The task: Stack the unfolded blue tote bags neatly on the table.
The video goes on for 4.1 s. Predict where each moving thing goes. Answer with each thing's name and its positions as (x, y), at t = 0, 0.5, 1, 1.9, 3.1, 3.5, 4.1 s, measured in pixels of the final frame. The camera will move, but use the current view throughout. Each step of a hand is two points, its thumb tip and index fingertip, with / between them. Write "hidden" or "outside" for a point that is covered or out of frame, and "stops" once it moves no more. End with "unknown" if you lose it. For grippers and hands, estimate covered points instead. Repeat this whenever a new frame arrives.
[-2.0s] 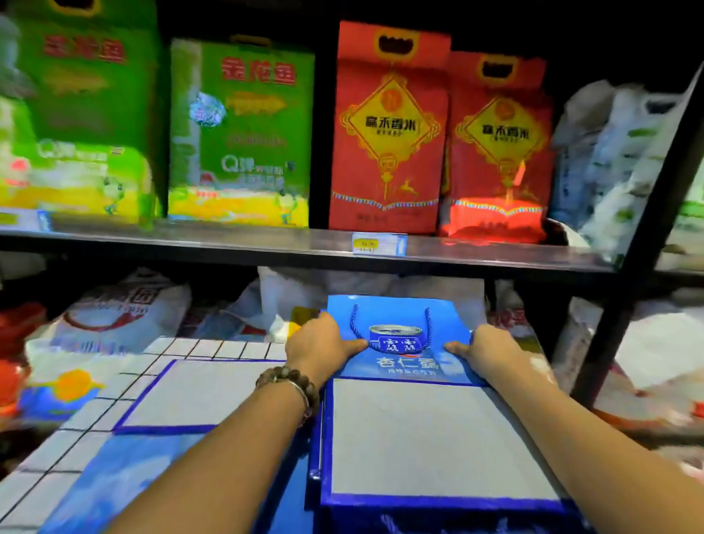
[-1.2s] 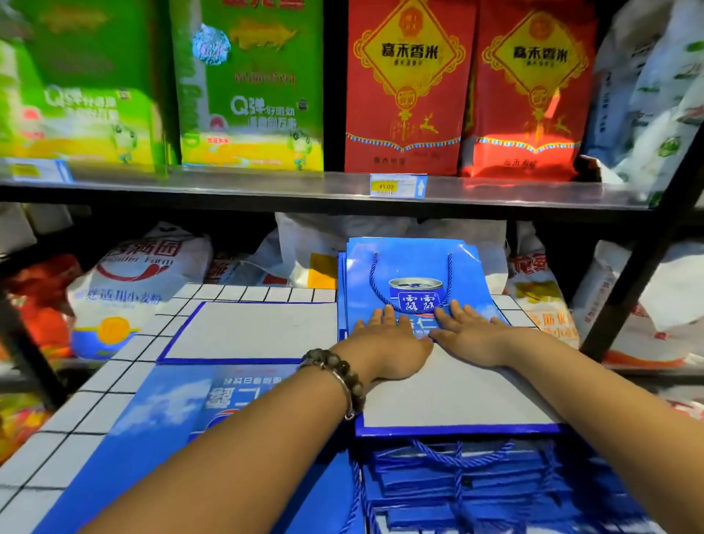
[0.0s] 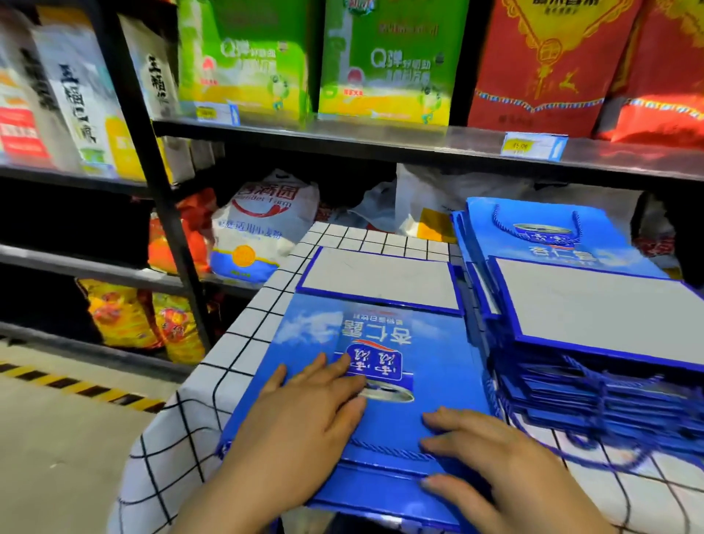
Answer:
left hand: (366, 382)/(381, 357) (386, 398)/(378, 423) (398, 350)/(393, 386) (440, 482)/(420, 408) (430, 412)/(399, 420) (453, 432)/(416, 434) (447, 465)/(422, 472)
right hand: (415, 444)/(405, 470) (393, 312)/(394, 321) (392, 297)/(391, 314) (423, 415)/(436, 428) (435, 432)/(399, 408) (423, 417)/(416, 448) (441, 439)/(413, 421)

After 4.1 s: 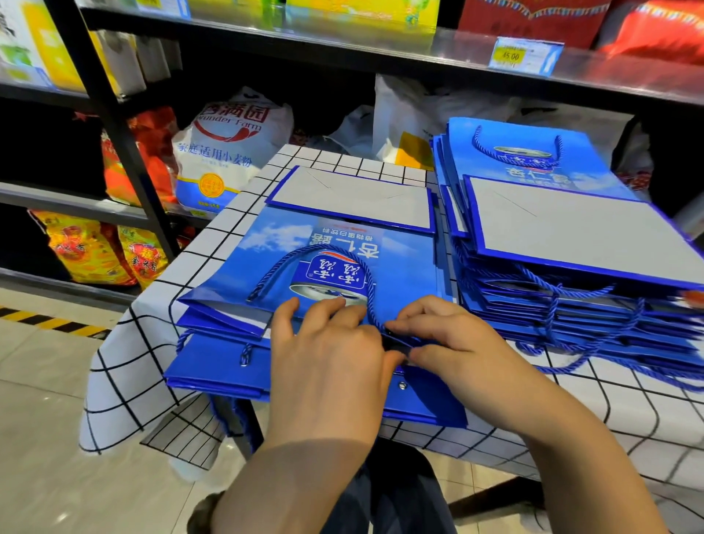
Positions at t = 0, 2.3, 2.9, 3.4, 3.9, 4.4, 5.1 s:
blue paper tote bag with rope handles: (336, 251) (333, 215) (336, 250) (343, 247) (349, 250) (344, 249) (336, 249)
left hand: (401, 366)/(378, 374) (212, 300)/(232, 285) (250, 296)/(140, 209) (326, 420)/(316, 401) (270, 447)/(290, 407) (327, 234)/(334, 239) (278, 330)/(280, 290)
right hand: (397, 345)/(372, 331) (352, 351)/(338, 300) (345, 362)/(339, 291) (427, 334)/(444, 345) (445, 311)/(450, 315) (269, 329)/(307, 340) (268, 288)/(289, 295)

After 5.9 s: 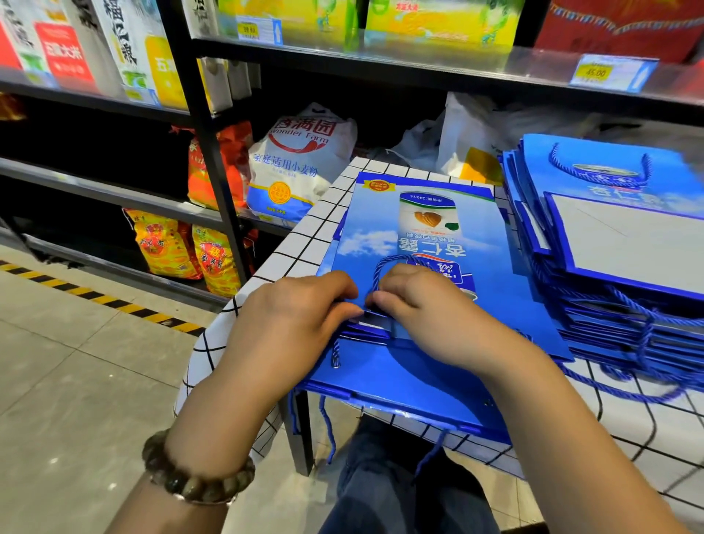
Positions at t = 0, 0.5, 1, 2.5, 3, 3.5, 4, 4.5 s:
blue paper tote bag with rope handles: (427, 253) (428, 250) (430, 249) (421, 267) (460, 25) outside (625, 221) (623, 226)
left hand: (364, 307)/(354, 302) (368, 315)/(348, 321) (368, 307)/(355, 318) (375, 313)/(398, 286) outside (613, 89)/(564, 4) (569, 185)/(544, 151) (636, 237)/(611, 211)
right hand: (366, 290)/(376, 308) (377, 302)/(377, 313) (372, 302)/(371, 309) (501, 304)/(485, 288) (506, 178)/(543, 112) outside (685, 207)/outside (623, 234)/(633, 212)

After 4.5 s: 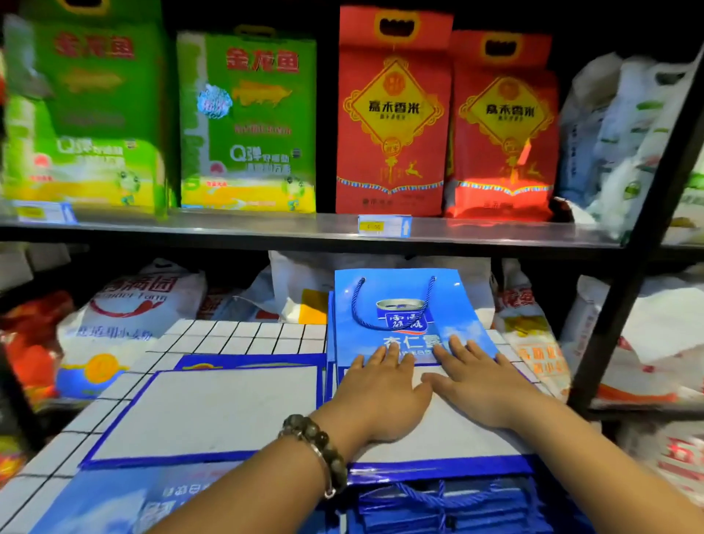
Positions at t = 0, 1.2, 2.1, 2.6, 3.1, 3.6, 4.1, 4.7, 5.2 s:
blue paper tote bag with rope handles: (187, 473) (187, 473) outside (178, 523) (180, 521) (178, 525) (181, 525) (186, 509) (185, 506)
left hand: (429, 374)/(411, 345) outside outside/(126, 524) outside outside outside outside outside outside
right hand: (423, 370)/(432, 339) outside outside (209, 529)/outside outside outside outside outside outside

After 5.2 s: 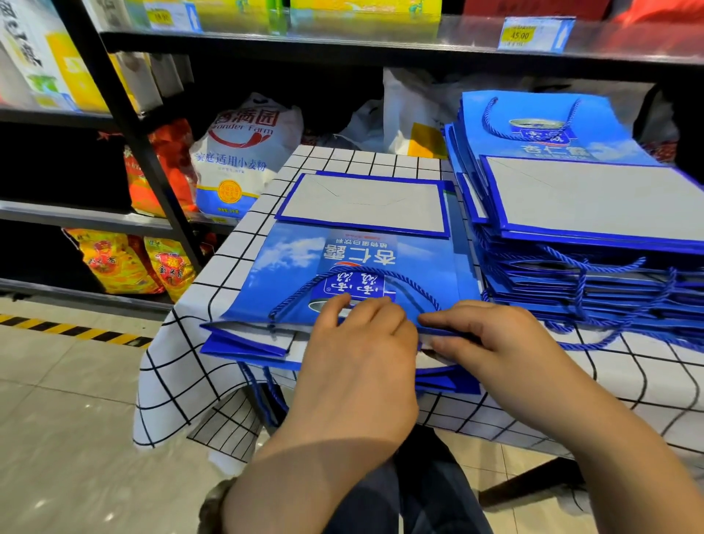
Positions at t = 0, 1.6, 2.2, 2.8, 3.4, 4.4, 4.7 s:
blue paper tote bag with rope handles: (354, 264) (346, 175) (377, 257) (379, 258) (381, 255) (373, 250) (373, 249)
left hand: (398, 363)/(402, 354) (260, 305)/(254, 268) (315, 327)/(332, 401) (511, 387)/(507, 418) (377, 265)/(378, 301) (342, 276)/(321, 315) (332, 296)/(311, 326)
right hand: (419, 331)/(400, 315) (362, 347)/(345, 273) (451, 350)/(455, 321) (475, 280)/(482, 260) (391, 246)/(383, 271) (348, 299)/(346, 306) (340, 323)/(328, 319)

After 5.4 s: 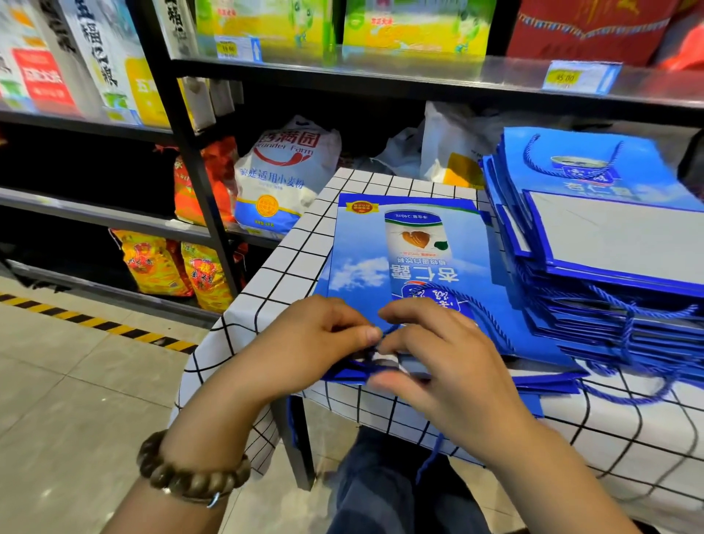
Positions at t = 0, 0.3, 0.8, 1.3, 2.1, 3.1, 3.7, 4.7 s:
blue paper tote bag with rope handles: (420, 275) (421, 276) (421, 277) (406, 288) (618, 25) (624, 210) (598, 220) (633, 191)
left hand: (384, 334)/(382, 347) (380, 346)/(385, 348) (380, 415)/(387, 351) (370, 354)/(383, 289) outside (611, 179)/(587, 175) (609, 244)/(595, 219) (339, 340)/(355, 313)
right hand: (365, 369)/(371, 344) (374, 342)/(365, 332) (384, 356)/(385, 297) (459, 321)/(447, 316) outside (627, 172)/(625, 164) (588, 228)/(590, 208) (421, 341)/(394, 386)

